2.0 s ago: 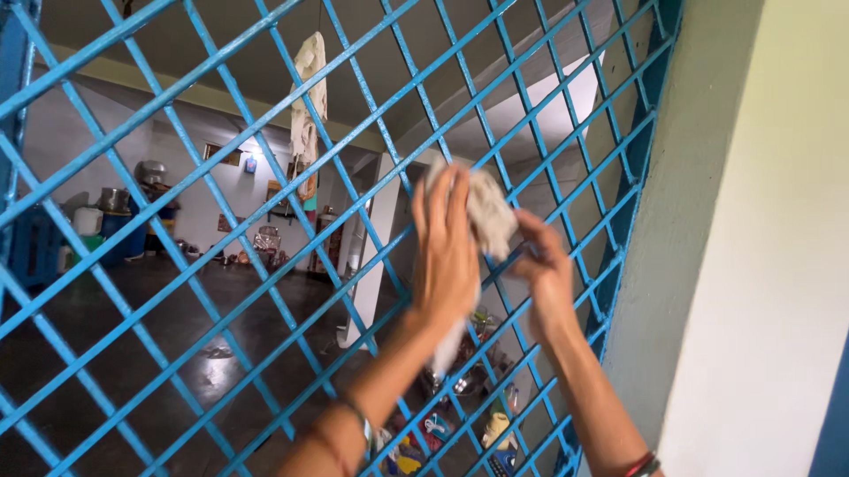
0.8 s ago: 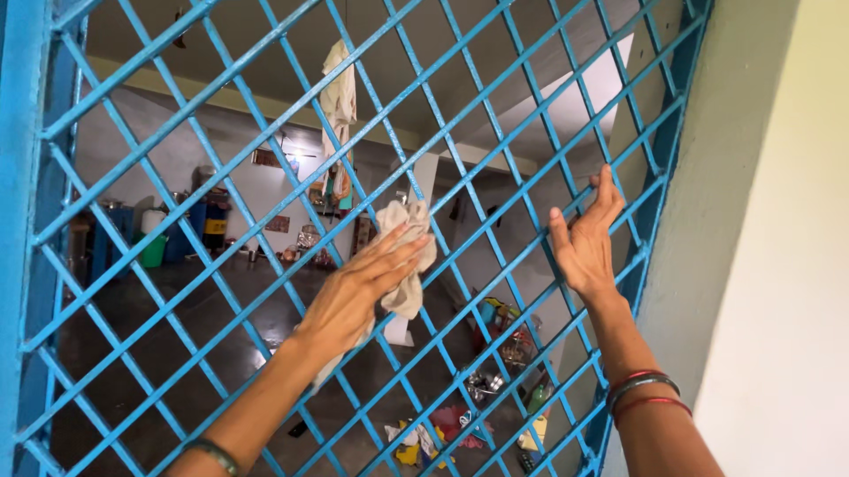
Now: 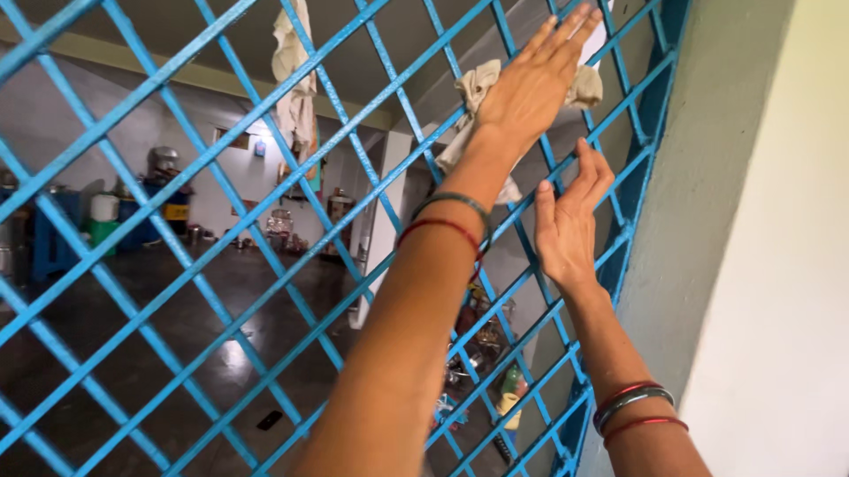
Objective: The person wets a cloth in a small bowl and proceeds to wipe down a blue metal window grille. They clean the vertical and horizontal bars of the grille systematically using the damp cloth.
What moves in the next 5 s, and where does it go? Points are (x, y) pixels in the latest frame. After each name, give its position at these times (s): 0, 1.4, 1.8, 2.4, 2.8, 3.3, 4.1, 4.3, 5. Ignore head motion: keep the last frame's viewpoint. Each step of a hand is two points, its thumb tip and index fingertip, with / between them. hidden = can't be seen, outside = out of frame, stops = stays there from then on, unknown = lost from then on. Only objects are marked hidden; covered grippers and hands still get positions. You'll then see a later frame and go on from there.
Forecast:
off-white cleaning cloth: (497, 113) (573, 238) (555, 143) (582, 104) (587, 97) (586, 41) (491, 138) (502, 157) (617, 151)
left hand: (554, 70)/(575, 30) (565, 187)/(550, 181) (495, 114)/(502, 50) (483, 97)/(479, 26) (486, 94)/(480, 26) (487, 101)/(479, 37) (480, 107)/(471, 40) (483, 114)/(478, 40) (536, 222)/(547, 141)
right hand: (544, 184)/(584, 143) (573, 241)/(640, 208) (547, 121)/(590, 62) (604, 37)/(630, 0) (632, 64)/(648, 40) outside (476, 173)/(478, 131) (506, 180)/(495, 143) (631, 87)/(671, 53)

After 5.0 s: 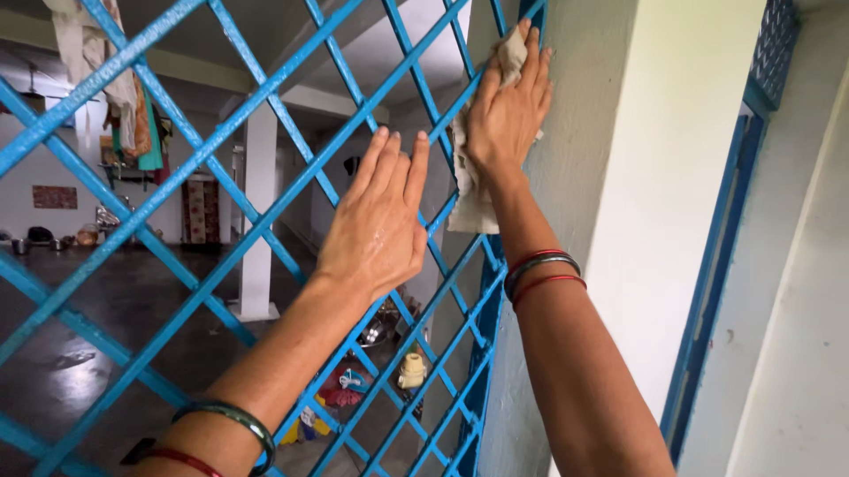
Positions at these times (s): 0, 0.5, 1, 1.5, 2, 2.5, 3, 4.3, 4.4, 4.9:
off-white cleaning cloth: (488, 133) (446, 245) (514, 137) (504, 222) (483, 375) (473, 234) (444, 388) (489, 322) (482, 349) (419, 429)
left hand: (417, 219)/(418, 130) (419, 229)/(420, 143) (452, 220)/(424, 153) (448, 223)/(427, 160) (449, 270)/(441, 211) (457, 302)/(429, 235) (460, 310)/(440, 247) (445, 334)/(435, 282) (443, 337)/(432, 283) (411, 352)/(415, 295)
right hand: (495, 67)/(528, 32) (420, 268)/(430, 233) (509, 125)/(539, 69) (498, 228)/(522, 182) (494, 391)/(504, 335) (442, 242)/(474, 206) (432, 410)/(434, 369) (481, 313)/(498, 282) (468, 344)/(486, 320) (438, 470)/(412, 418)

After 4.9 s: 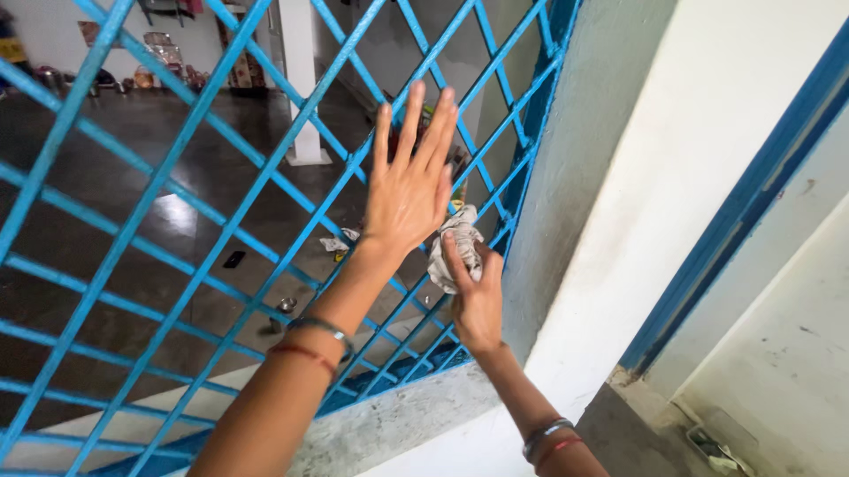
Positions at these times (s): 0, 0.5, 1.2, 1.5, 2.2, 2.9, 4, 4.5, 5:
off-white cleaning cloth: (454, 249) (463, 183) (478, 138) (423, 228) (417, 122) (381, 106) (294, 133) (250, 320) (429, 302)
left hand: (445, 170)/(450, 105) (377, 220)/(396, 171) (378, 216)/(386, 187) (370, 216)/(361, 179) (294, 198)/(304, 142) (226, 211)/(232, 148) (145, 143)/(52, 56) (186, 225)/(122, 143) (402, 302)/(406, 262)
right hand: (469, 284)/(446, 238) (453, 196)/(475, 143) (479, 120)/(511, 62) (416, 243)/(416, 195) (411, 106)/(444, 55) (389, 30)/outside outside (214, 233)/(180, 183) (451, 286)/(463, 234)

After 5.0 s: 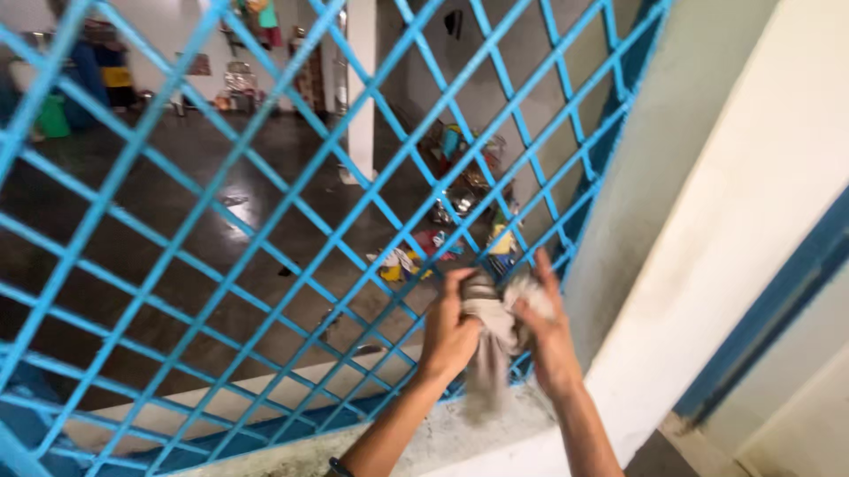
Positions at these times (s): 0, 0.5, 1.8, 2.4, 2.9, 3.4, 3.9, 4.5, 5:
off-white cleaning cloth: (499, 318) (602, 194) (457, 366) (555, 290) (549, 295) (540, 352) (542, 345) (425, 415) (478, 405)
left hand: (471, 316)/(477, 278) (526, 255)/(536, 207) (488, 261)/(494, 218) (491, 265)/(486, 223) (488, 282)/(496, 240) (486, 280)/(492, 239) (462, 308)/(478, 269) (450, 315)/(469, 275) (439, 349)/(460, 317)
right hand: (524, 304)/(536, 255) (595, 213)/(606, 152) (464, 395)/(462, 357) (535, 315)/(535, 285) (548, 336)/(566, 291) (524, 377)/(548, 353) (539, 366)/(552, 340) (420, 408)/(416, 401) (483, 395)/(472, 379)

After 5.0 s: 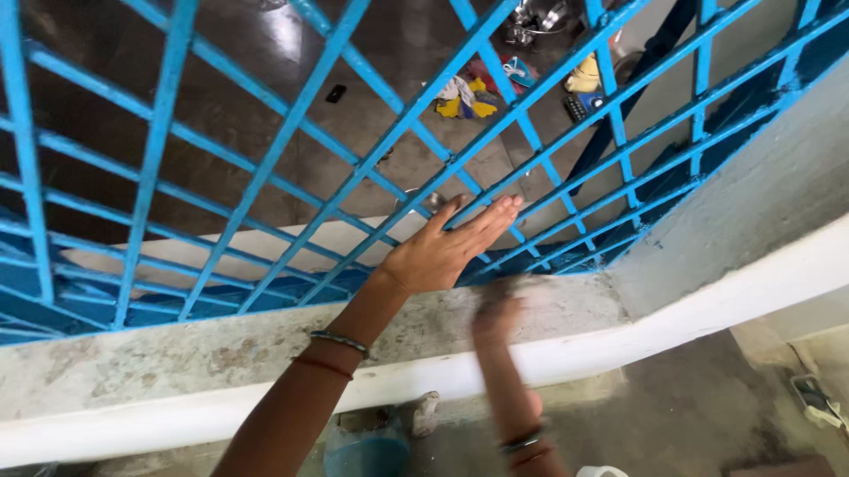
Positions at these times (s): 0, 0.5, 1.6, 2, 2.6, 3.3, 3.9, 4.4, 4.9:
off-white cleaning cloth: (501, 294) (566, 280) (579, 293) (372, 344) (499, 310) (518, 306) (569, 320) (544, 318) (546, 290)
left hand: (474, 244)/(512, 209) (472, 240)/(508, 207) (454, 240)/(494, 207) (452, 231)/(499, 203) (450, 236)/(493, 202) (446, 240)/(491, 207) stops
right hand: (510, 286)/(501, 267) (585, 275)/(581, 267) (543, 295)/(563, 277) (358, 359)/(364, 329) (490, 338)/(487, 302) (522, 312)/(517, 276) (578, 312)/(592, 294) (543, 302)/(550, 269) (547, 280)/(542, 251)

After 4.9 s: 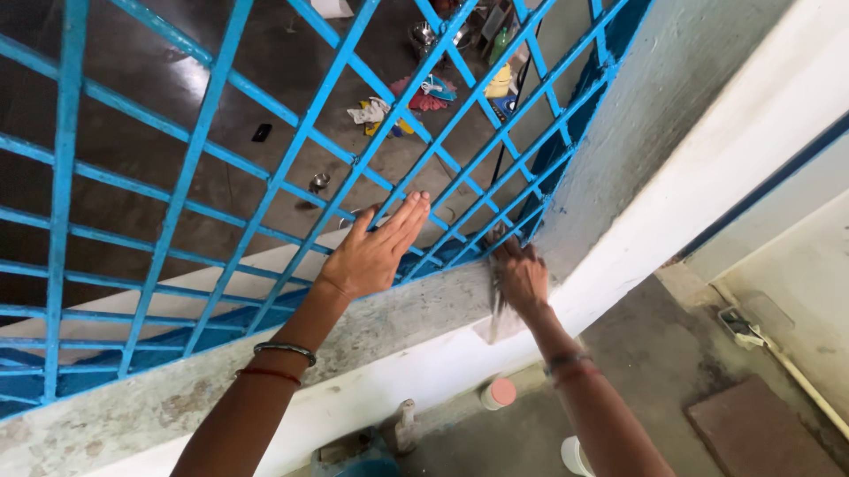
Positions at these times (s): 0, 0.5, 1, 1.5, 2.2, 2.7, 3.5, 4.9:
off-white cleaning cloth: (504, 276) (477, 304) (480, 268) (540, 228) (569, 194) (546, 208) (556, 183) (514, 170)
right hand: (503, 266)/(492, 240) (491, 301)/(476, 272) (465, 287)/(475, 250) (526, 226)/(544, 214) (540, 194)/(579, 165) (553, 208)/(572, 196) (528, 188)/(559, 179) (520, 177)/(531, 169)

